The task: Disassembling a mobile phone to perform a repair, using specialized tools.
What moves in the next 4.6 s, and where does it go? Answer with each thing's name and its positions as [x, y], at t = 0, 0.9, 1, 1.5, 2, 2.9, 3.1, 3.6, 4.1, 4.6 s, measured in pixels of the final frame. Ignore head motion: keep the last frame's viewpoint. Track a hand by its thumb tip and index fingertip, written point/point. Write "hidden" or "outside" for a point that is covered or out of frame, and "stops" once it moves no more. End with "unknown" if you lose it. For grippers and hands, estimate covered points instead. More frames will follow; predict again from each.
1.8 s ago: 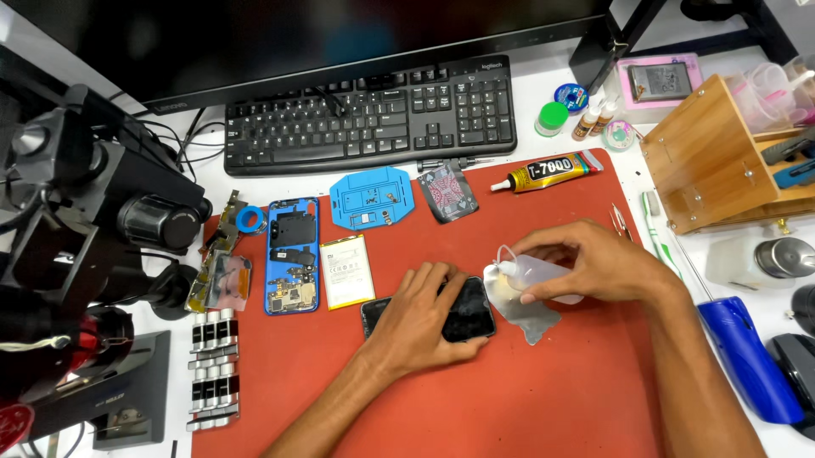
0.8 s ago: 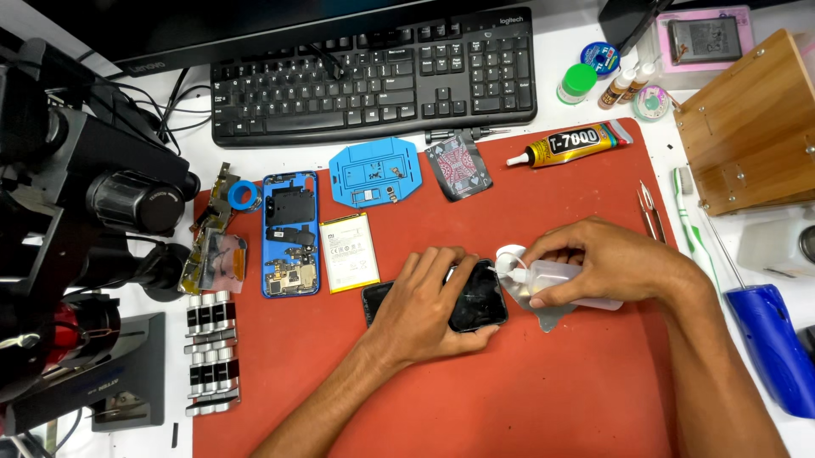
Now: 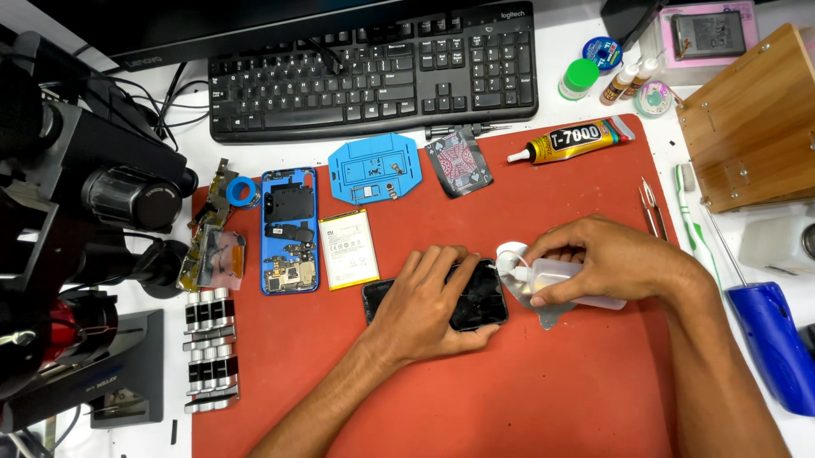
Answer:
translucent plastic squeeze bottle: [569, 281] [575, 299] [575, 299] [576, 301] [578, 303] [580, 304] [580, 304] [580, 305] [581, 306] [552, 283]
left hand: [497, 325]/[477, 259] [493, 310]/[464, 245] [494, 310]/[465, 244] [494, 310]/[465, 246] [494, 311]/[464, 246] [494, 311]/[464, 246] [494, 309]/[464, 245] [493, 310]/[464, 246] [492, 309]/[465, 247] [495, 319]/[473, 256]
right hand: [536, 302]/[524, 273] [539, 325]/[524, 294] [539, 324]/[523, 293] [540, 327]/[525, 296] [539, 328]/[523, 297] [542, 329]/[526, 297] [544, 328]/[528, 297] [543, 331]/[527, 299] [543, 332]/[528, 304] [550, 319]/[522, 263]

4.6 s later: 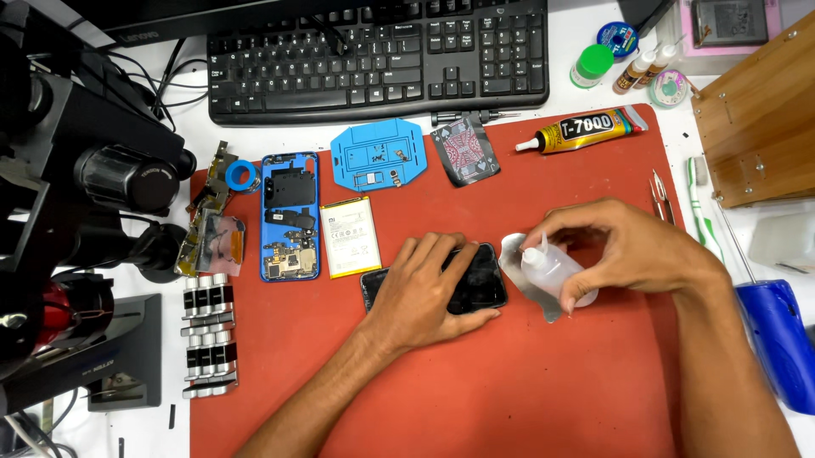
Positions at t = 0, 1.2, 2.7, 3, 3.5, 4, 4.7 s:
translucent plastic squeeze bottle: [558, 275] [558, 241] [639, 151] [693, 119] [680, 129] stops
thin metal pry card: [528, 285] [528, 285] [528, 285] [528, 285] [528, 285] [537, 273] [550, 262]
left hand: [499, 311]/[477, 246] [552, 167]/[560, 173] [614, 205]/[628, 128] [679, 149]/[685, 102] [648, 157]/[653, 113] [494, 234]/[487, 209] [498, 312]/[463, 249]
right hand: [556, 311]/[528, 254] [540, 259]/[547, 211] [626, 162]/[696, 92] [691, 116]/[749, 79] [659, 134]/outside [531, 273]/[558, 230] [525, 238]/[537, 254]

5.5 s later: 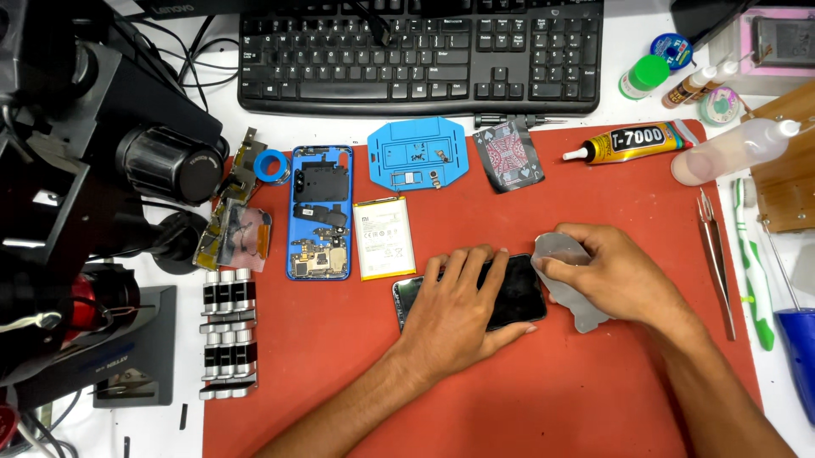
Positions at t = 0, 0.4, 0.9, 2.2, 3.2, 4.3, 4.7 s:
thin metal pry card: [572, 281] [574, 284] [576, 284] [563, 283] [565, 291] [573, 290] [575, 308]
right hand: [541, 260]/[552, 272] [541, 260]/[533, 262] [541, 258]/[541, 270] [535, 264]/[561, 281] [540, 271]/[573, 288] [533, 263]/[532, 266] [535, 276]/[561, 301]

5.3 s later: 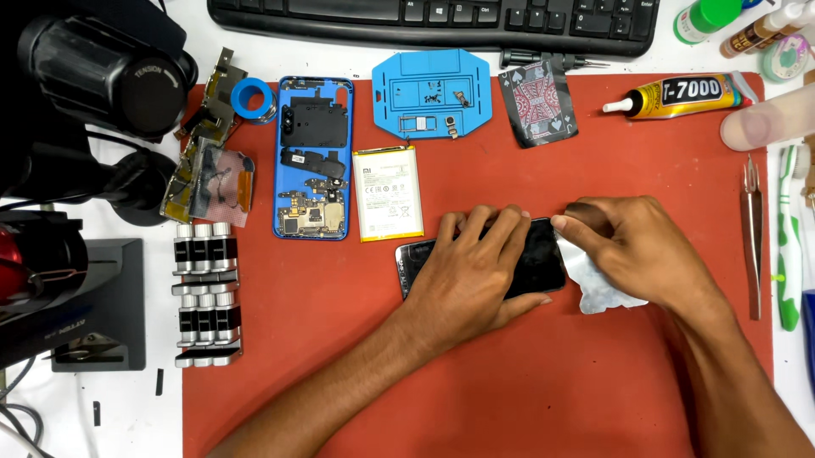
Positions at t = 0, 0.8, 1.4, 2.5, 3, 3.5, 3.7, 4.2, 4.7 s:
thin metal pry card: [596, 267] [600, 275] [608, 286] [608, 318] [606, 320] [587, 302] [585, 298] [589, 309] [596, 330]
right hand: [557, 216]/[601, 245] [558, 235]/[602, 263] [562, 245]/[609, 272] [565, 274]/[610, 304] [570, 266]/[620, 300] [569, 247]/[577, 280] [570, 242]/[578, 275] [570, 255]/[593, 292] [576, 279]/[612, 315]

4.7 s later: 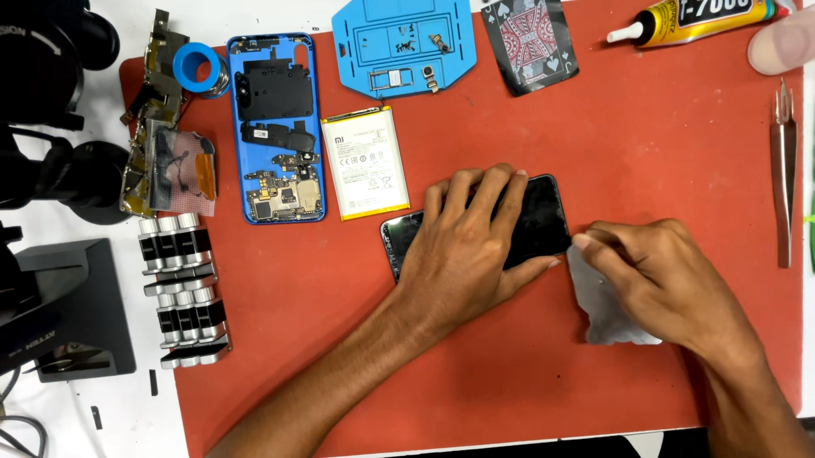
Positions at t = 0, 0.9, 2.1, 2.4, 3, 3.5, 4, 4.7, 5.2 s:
thin metal pry card: [606, 293] [605, 297] [593, 299] [594, 297] [586, 293] [587, 297] [588, 287] [588, 245] [584, 232]
right hand: [582, 238]/[624, 275] [587, 245]/[604, 290] [585, 247]/[627, 292] [590, 244]/[620, 291] [598, 240]/[605, 279] [593, 244]/[588, 263] [595, 233]/[593, 256] [584, 191]/[582, 201] [579, 175]/[580, 188]

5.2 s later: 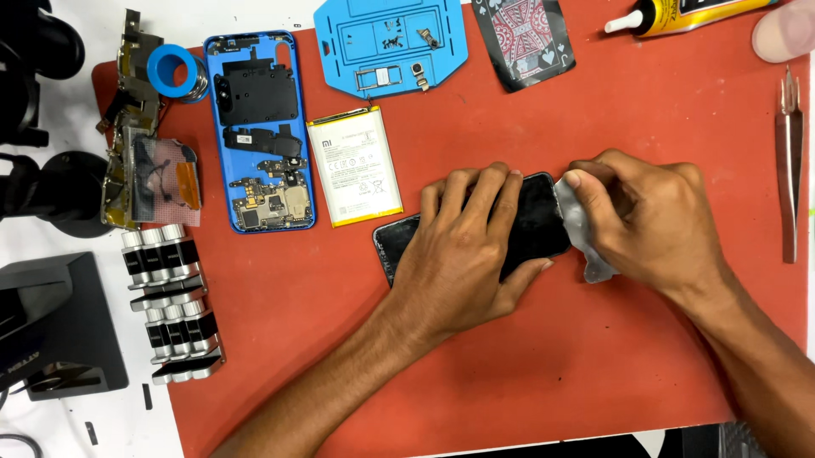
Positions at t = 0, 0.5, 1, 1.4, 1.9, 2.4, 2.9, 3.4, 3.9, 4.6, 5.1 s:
thin metal pry card: [582, 230] [581, 210] [580, 193] [546, 171] [557, 172] [557, 175] [539, 179] [570, 182] [589, 232] [588, 276] [603, 285]
left hand: [548, 259]/[515, 177] [549, 260]/[515, 179] [548, 263]/[515, 184] [549, 261]/[513, 180] [549, 261]/[506, 189] [550, 270]/[499, 202] [552, 263]/[486, 200] [551, 265]/[485, 206] [557, 258]/[492, 199] [554, 259]/[528, 175] [552, 257]/[521, 171]
right hand: [577, 171]/[578, 184] [562, 154]/[568, 163] [547, 150]/[553, 161] [526, 155]/[557, 155] [535, 154]/[559, 162] [531, 163]/[556, 169] [515, 163]/[533, 174] [550, 161]/[573, 169] [570, 182]/[567, 188] [584, 217]/[580, 232] [609, 225]/[611, 265]

